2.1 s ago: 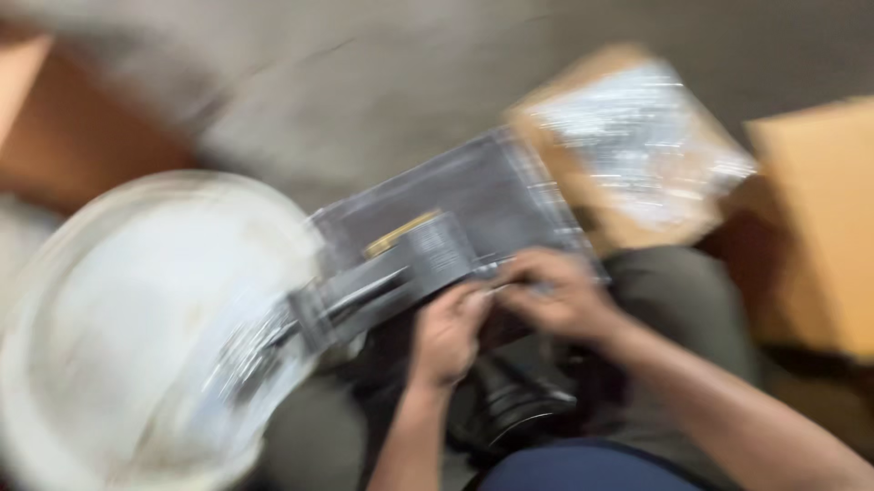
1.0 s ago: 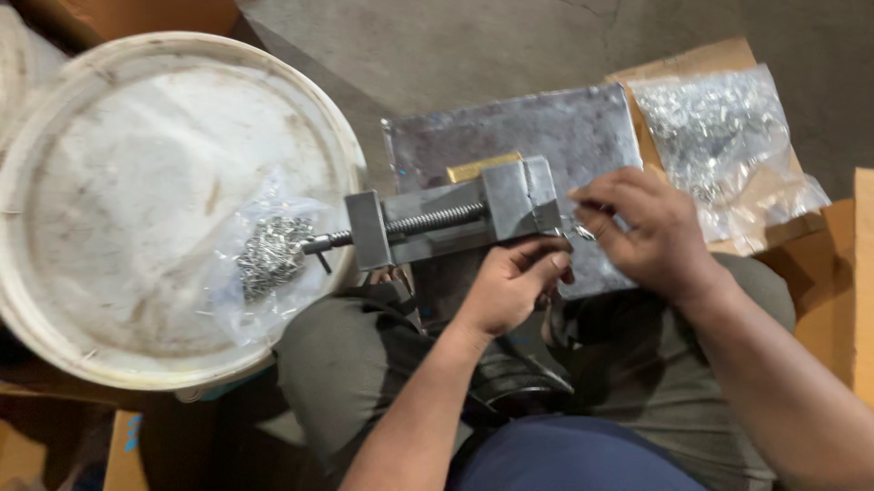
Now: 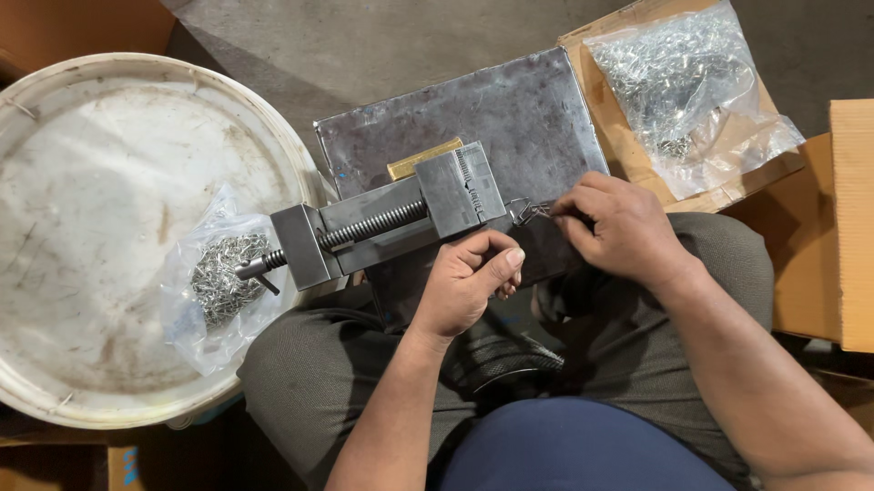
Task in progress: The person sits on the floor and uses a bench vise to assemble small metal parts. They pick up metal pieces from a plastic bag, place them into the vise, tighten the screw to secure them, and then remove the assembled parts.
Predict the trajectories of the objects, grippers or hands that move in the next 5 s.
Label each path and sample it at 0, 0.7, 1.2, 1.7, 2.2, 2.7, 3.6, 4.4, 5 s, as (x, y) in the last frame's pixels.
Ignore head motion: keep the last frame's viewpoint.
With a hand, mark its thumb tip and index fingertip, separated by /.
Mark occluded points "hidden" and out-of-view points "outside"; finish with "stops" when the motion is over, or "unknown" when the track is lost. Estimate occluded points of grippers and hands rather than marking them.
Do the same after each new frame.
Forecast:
small metal pin: (546, 210) (537, 242) (531, 240) (489, 205) (482, 198) (526, 236) (488, 206) hidden hidden
left hand: (517, 254)/(521, 264) (534, 253)/(533, 239) (522, 244)/(531, 253) (518, 235)/(529, 250) (520, 235)/(532, 246) (518, 239)/(529, 240) (523, 241)/(535, 235) (518, 256)/(516, 269) (521, 257)/(519, 266)
right hand: (568, 222)/(569, 213) (555, 239)/(551, 239) (536, 247)/(535, 238) (521, 210)/(524, 197) (508, 218)/(506, 206) (525, 239)/(525, 228) (506, 221)/(509, 205) (545, 196)/(547, 183) (542, 219)/(545, 208)

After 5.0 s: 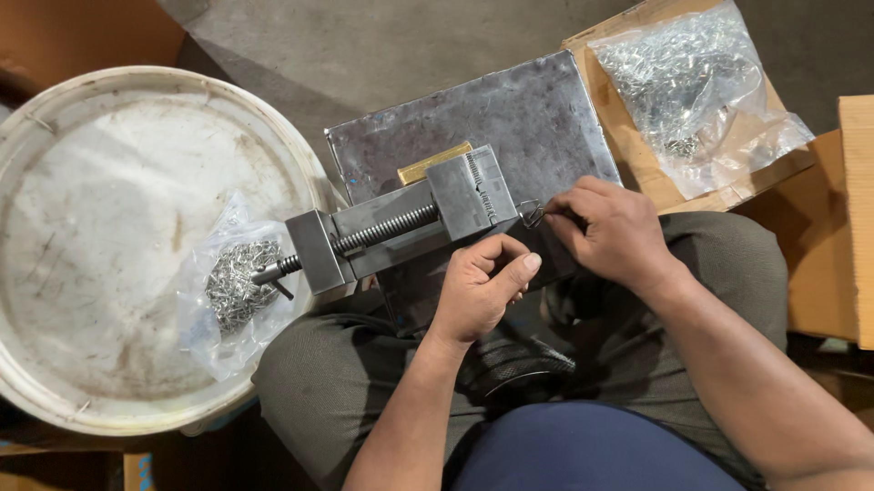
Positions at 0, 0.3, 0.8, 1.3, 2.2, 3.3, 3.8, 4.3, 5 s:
small metal pin: (541, 211) (544, 211) (536, 235) (537, 234) (496, 212) hidden hidden hidden hidden
small metal pin: hidden hidden hidden hidden hidden (528, 225) (543, 238) (537, 242) (517, 212)
left hand: (534, 259)/(532, 269) (536, 248)/(536, 250) (529, 241)/(537, 248) (531, 241)/(537, 245) (534, 247)/(546, 240) (549, 288)/(539, 296) (543, 250)/(531, 216) (539, 250)/(541, 247) (540, 254)/(543, 267)
right hand: (554, 222)/(557, 211) (555, 219)/(559, 211) (548, 234)/(555, 227) (543, 234)/(542, 223) (516, 226)/(516, 210) (547, 232)/(550, 224) (560, 229)/(556, 234) (557, 231)/(550, 232) (539, 220)/(546, 207)

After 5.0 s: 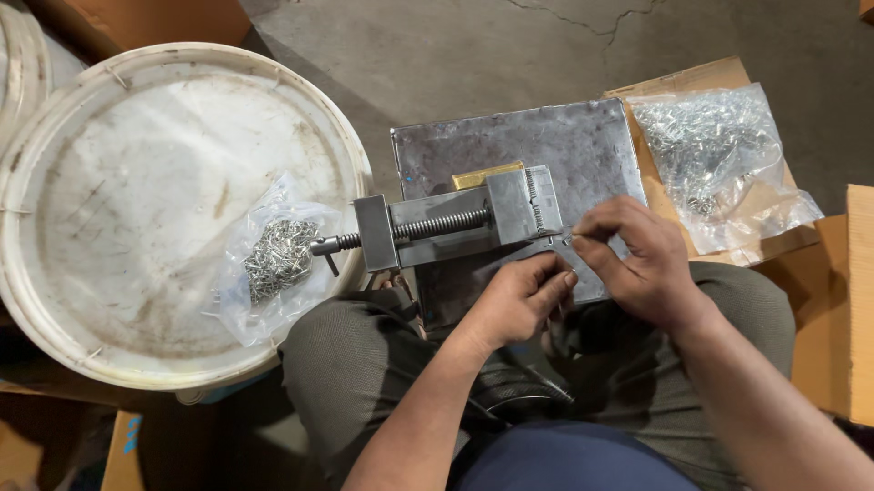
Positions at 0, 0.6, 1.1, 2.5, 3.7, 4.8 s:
small metal pin: (560, 235) (547, 227) (571, 274) (543, 227) (544, 223) (535, 198)
left hand: (573, 278)/(572, 290) (575, 277)/(575, 289) (577, 282)/(577, 297) (571, 269)/(577, 267) stops
right hand: (580, 244)/(588, 234) (562, 237)/(568, 225) (579, 275)/(570, 261) (555, 237)/(558, 222) (552, 226)/(556, 213) (545, 203)/(548, 194)

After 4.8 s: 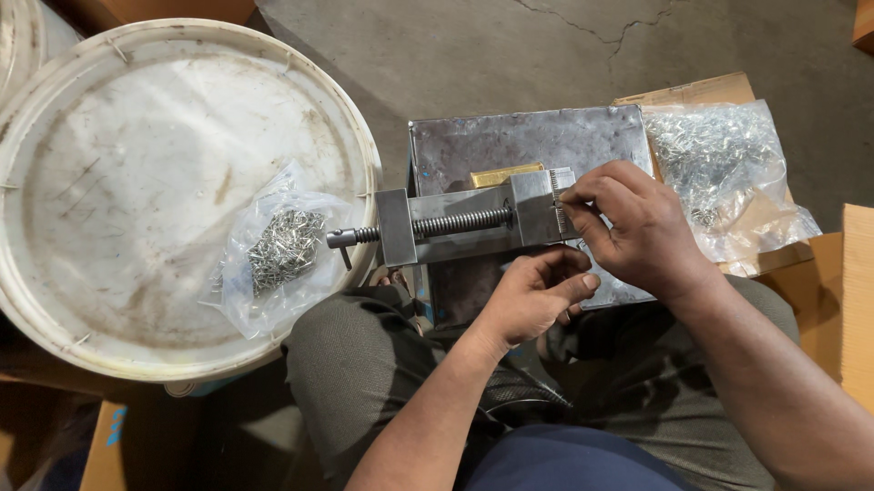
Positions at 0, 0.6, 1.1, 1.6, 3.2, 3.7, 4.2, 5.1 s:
small metal pin: (559, 202) (574, 226) (565, 229) (566, 230) hidden hidden hidden hidden
small metal pin: hidden hidden hidden hidden (574, 250) hidden hidden (577, 232)
left hand: (595, 280)/(594, 274) (593, 280)/(594, 268) (596, 283)/(597, 269) (597, 282)/(599, 269) (547, 298)/(550, 292) (574, 254)/(572, 251) (615, 253)/(611, 259) (572, 291)/(568, 258)
right hand: (568, 208)/(572, 199) (581, 226)/(588, 215) (574, 246)/(581, 227) (576, 247)/(579, 228) (576, 268)/(577, 254) (610, 307)/(620, 289) (675, 332)/(672, 319) (589, 243)/(591, 233)

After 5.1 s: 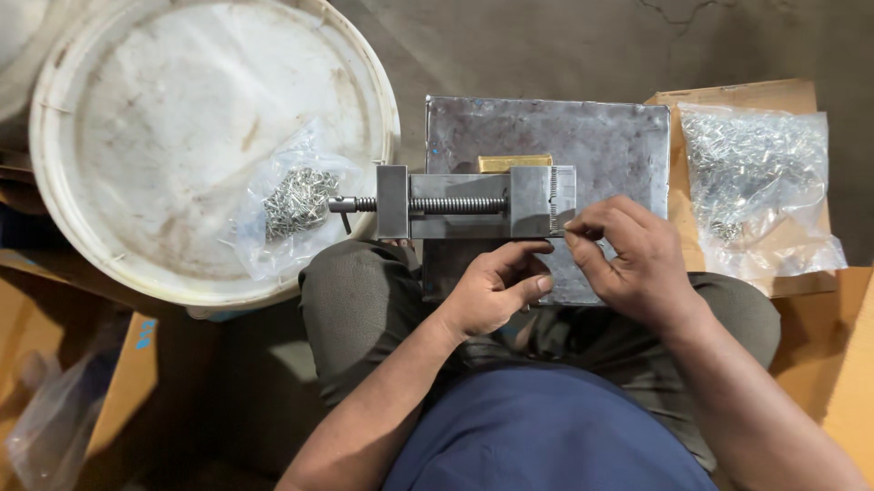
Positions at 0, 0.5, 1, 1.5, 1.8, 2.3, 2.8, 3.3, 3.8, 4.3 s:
small metal pin: hidden hidden hidden hidden (570, 268) (556, 279) (608, 240) (600, 236) (613, 230) hidden
left hand: (545, 286)/(550, 254) (551, 292)/(555, 253) (543, 293)/(548, 264) (543, 284)/(545, 270) (554, 286)/(553, 266) (555, 289)/(554, 286) (345, 244)/(340, 226) (326, 158)/(329, 147) (340, 224)/(325, 206) (368, 143)/(345, 149)
right hand: (566, 244)/(570, 235) (586, 250)/(588, 239) (613, 224)/(617, 213) (579, 243)/(581, 234) (571, 258)/(567, 253) (571, 284)/(573, 277) (617, 242)/(624, 237) (611, 238)/(620, 236) (618, 229)/(631, 215) (539, 270)/(586, 147)

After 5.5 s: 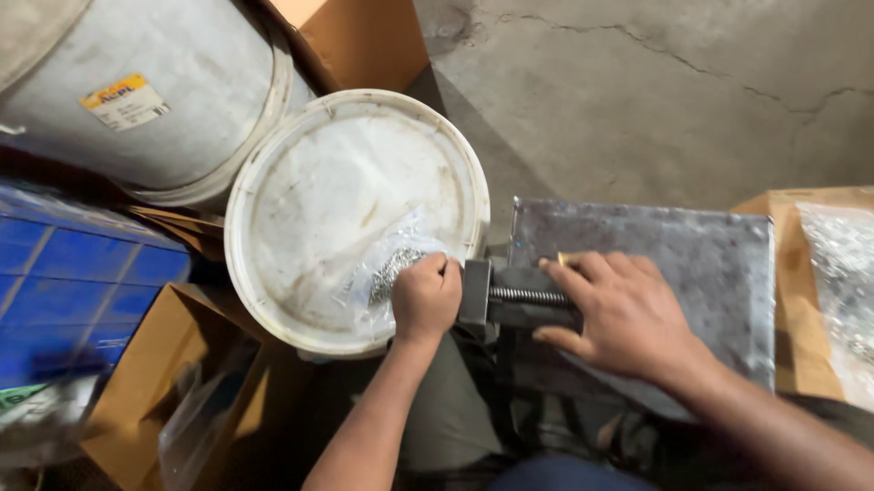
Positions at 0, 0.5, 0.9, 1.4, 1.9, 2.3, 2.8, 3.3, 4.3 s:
brass bar: (563, 258) (605, 223) (642, 192) (693, 290) (645, 270) (644, 259) (667, 285) (639, 294) (635, 338)
steel vise with screw handle: (533, 297) (531, 284) (549, 306) (528, 293) stops
left hand: (453, 259)/(446, 279) (449, 243)/(442, 260) (510, 307)/(476, 267) (603, 356)/(602, 272) (592, 349)/(602, 278) stops
right hand: (545, 324)/(545, 251) (533, 258)/(545, 245) (606, 214)/(620, 189) (767, 222)/(730, 258) (693, 232)/(666, 265) (672, 214)/(656, 251) (689, 238)/(669, 274) (670, 267)/(662, 293) (694, 332)/(674, 348)

